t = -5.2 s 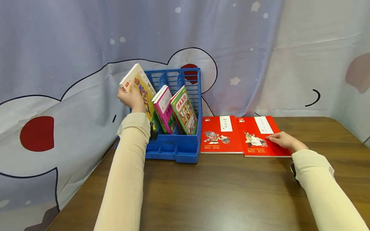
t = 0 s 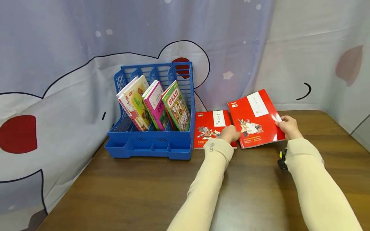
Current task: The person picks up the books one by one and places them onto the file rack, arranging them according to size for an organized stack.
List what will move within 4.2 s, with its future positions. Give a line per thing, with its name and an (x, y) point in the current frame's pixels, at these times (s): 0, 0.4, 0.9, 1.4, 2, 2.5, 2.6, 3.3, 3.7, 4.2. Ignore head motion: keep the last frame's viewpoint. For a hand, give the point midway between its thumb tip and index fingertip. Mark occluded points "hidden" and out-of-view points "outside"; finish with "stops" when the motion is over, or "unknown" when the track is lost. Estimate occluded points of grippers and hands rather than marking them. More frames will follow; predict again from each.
red book with two seated figures on the cover: (256, 119) (253, 108) (247, 97) (235, 88) (218, 92) (217, 102) (217, 104) (217, 106) (218, 105) hidden
left hand: (235, 134) (234, 125) (228, 116) (220, 109) (203, 114) (203, 124) (204, 125) (196, 92) (198, 87) unknown
right hand: (271, 122) (268, 113) (264, 106) (252, 101) (239, 99) (234, 100) (234, 100) (234, 103) (235, 103) unknown

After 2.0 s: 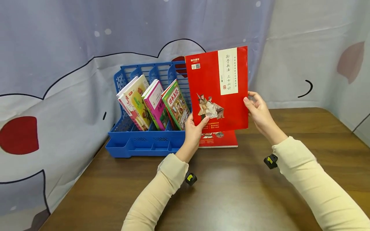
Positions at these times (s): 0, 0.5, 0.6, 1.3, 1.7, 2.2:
red book with two seated figures on the cover: (219, 90) (217, 101) (217, 103) (217, 105) (219, 104) hidden
left hand: (204, 113) (203, 123) (204, 124) (196, 91) (198, 86) unknown

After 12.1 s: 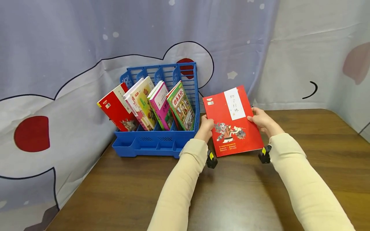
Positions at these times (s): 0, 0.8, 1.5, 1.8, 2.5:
red book with a colorful group illustration: (232, 121) (229, 94) stops
left hand: (209, 118) (212, 106) (210, 105) (209, 99) (207, 76)

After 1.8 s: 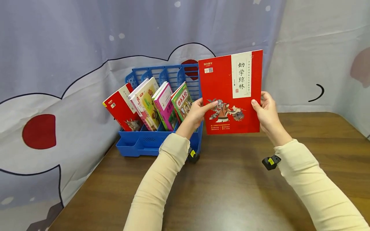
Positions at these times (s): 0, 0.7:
left hand: (213, 100) (212, 77)

